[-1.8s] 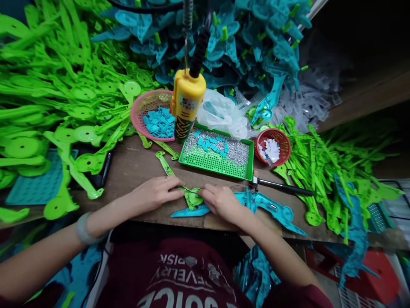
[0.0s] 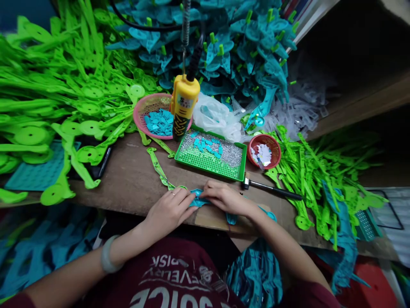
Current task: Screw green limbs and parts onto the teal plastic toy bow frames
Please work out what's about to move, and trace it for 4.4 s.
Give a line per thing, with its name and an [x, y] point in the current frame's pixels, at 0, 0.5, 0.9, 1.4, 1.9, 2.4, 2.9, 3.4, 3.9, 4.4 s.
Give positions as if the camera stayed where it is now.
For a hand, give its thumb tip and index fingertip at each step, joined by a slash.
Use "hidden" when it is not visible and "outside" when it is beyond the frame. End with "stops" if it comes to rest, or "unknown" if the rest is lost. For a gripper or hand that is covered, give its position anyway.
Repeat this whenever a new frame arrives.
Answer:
teal toy bow frame: [227, 205] [227, 207] [228, 209] [229, 210] [233, 217] [231, 211] stops
left hand: [195, 207]/[196, 195] [195, 208]/[193, 200] [201, 208]/[200, 198] [201, 209]/[203, 201] [206, 212]/[210, 208] [206, 210]/[207, 207] [203, 212]/[208, 210] [202, 210]/[208, 206] stops
right hand: [206, 197]/[199, 200] [212, 200]/[205, 195] [221, 205]/[213, 199] [219, 207]/[214, 204] [226, 214]/[220, 208] [222, 206]/[219, 207] [219, 200]/[219, 203] [219, 208]/[214, 207] [222, 209]/[214, 205] [219, 204]/[219, 207]

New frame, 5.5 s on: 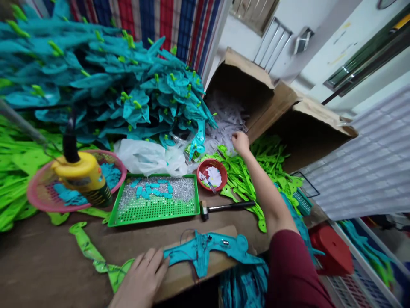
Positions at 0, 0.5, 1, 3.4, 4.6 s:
teal toy bow frame: [201, 250] [195, 243] [187, 251] [192, 237] [144, 263]
green limb half with wires: [100, 264] [96, 261] [90, 264] [107, 244] hidden
clear plastic blade piece: hidden [233, 139] outside [92, 248] [94, 242]
left hand: [151, 267]/[166, 260] [152, 278]/[166, 261] [31, 297]/[45, 298] unknown
right hand: [227, 141]/[229, 142] [239, 143]/[234, 147] outside/[113, 286] [128, 280]/[108, 262] [114, 276]/[96, 274]

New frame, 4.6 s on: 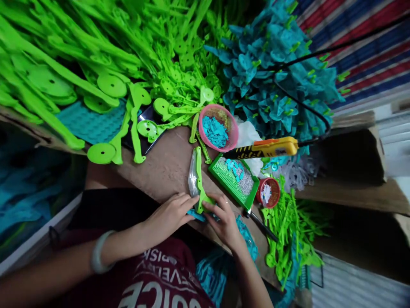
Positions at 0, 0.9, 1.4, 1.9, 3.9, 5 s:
teal toy bow frame: [227, 224] [224, 221] [237, 224] [247, 234] [241, 215] [237, 219]
clear plastic blade piece: [193, 178] [189, 187] stops
yellow electric screwdriver: [266, 149] [266, 149] [266, 149] [280, 165] [257, 213] [265, 165]
left hand: [190, 213]/[201, 199] [193, 222]/[203, 205] [193, 221]/[205, 206] [200, 227]/[206, 212] [197, 215]/[206, 204] [194, 220]/[207, 209]
right hand: [206, 213]/[201, 203] [200, 130]/[200, 153] [284, 211]/[264, 222] [259, 163]/[262, 152] [228, 218]/[234, 209] [251, 162]/[254, 163]

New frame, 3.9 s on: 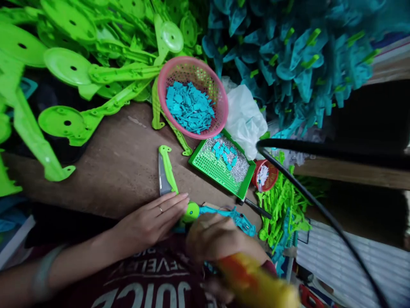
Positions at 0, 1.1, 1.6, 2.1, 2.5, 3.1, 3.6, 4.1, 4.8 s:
teal toy bow frame: [232, 218] [227, 219] [212, 221] [225, 224] [226, 220] [226, 224] [222, 222] [213, 217] [197, 225]
clear plastic blade piece: [164, 181] [167, 182] [161, 186] [165, 184] [173, 183] [167, 192] [157, 193] [160, 209] [195, 268]
green limb cover with disc: [174, 186] [178, 188] [171, 189] [175, 190] [182, 187] [176, 194] [169, 194] [169, 209] [198, 259]
yellow electric screwdriver: [247, 278] [266, 163] [256, 238] [265, 184] [267, 165] [246, 155] [207, 142] [292, 173] [240, 140]
left hand: [176, 222]/[189, 207] [176, 225]/[190, 211] [175, 230]/[187, 214] [173, 228]/[186, 217] [178, 228]/[189, 214] [179, 233]/[190, 220] [179, 232]/[191, 219] [178, 234]/[192, 214] [195, 254]/[224, 245]
right hand: [201, 264]/[213, 245] [247, 151]/[252, 150] [221, 221]/[232, 197] unknown

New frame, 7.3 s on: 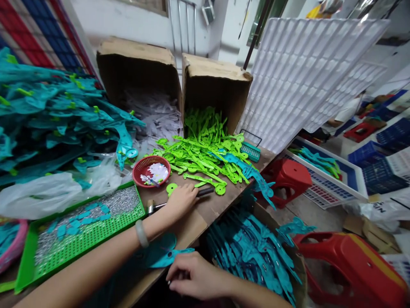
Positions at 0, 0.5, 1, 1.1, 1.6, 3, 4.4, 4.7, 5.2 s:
green limb half with disc: [207, 181] [204, 181] [76, 260] [76, 252] [80, 284] outside [130, 263] [111, 263] [64, 258]
thin red and black wire: [170, 278] [187, 240] [129, 238] [121, 244] [67, 283] hidden [115, 229] [107, 243] [109, 259]
left hand: [196, 194]/[197, 191] [189, 183]/[195, 181] [105, 271]/[37, 268] [103, 277]/[43, 274] [77, 307]/[103, 284] outside [129, 264]/[126, 293] [113, 265]/[113, 286] [53, 262]/[86, 250]
right hand: [169, 291]/[164, 285] [190, 229]/[191, 228] [131, 232]/[132, 225] [117, 232]/[118, 227] [76, 285]/[66, 295] [99, 303]/[96, 294] [147, 213]/[138, 206] [107, 242]/[117, 240] [114, 255]/[131, 257]

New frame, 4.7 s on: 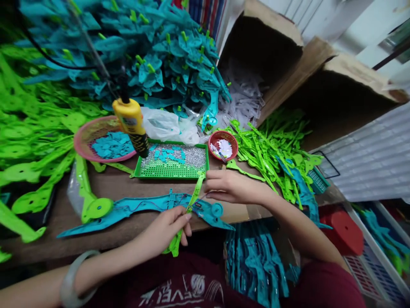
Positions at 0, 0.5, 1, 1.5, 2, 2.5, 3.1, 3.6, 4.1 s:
teal toy bow frame: [171, 203] [171, 203] [171, 203] [171, 203] [171, 203] [171, 203] [171, 203] [171, 203] [172, 212]
green limb half with disc: [190, 208] [172, 187] [189, 196] [194, 200] [197, 192] [201, 197] [202, 200] [212, 200] [291, 225]
thin red and black wire: [202, 196] [192, 205] [194, 197] [200, 198] [201, 194] [206, 197] [205, 199] [204, 229] [252, 211]
left hand: [197, 213]/[189, 226] [177, 188]/[182, 190] [193, 202]/[186, 216] [196, 208]/[192, 224] [195, 199]/[191, 205] [198, 203]/[195, 210] [200, 207]/[195, 216] [207, 204]/[201, 210] [229, 225]/[230, 210]
right hand: [206, 197]/[206, 197] [200, 206]/[203, 214] [199, 209]/[190, 199] [207, 190]/[205, 194] [204, 187]/[202, 185] [212, 191]/[210, 189] [212, 197]/[206, 194] [217, 196]/[215, 189] [304, 225]/[287, 214]

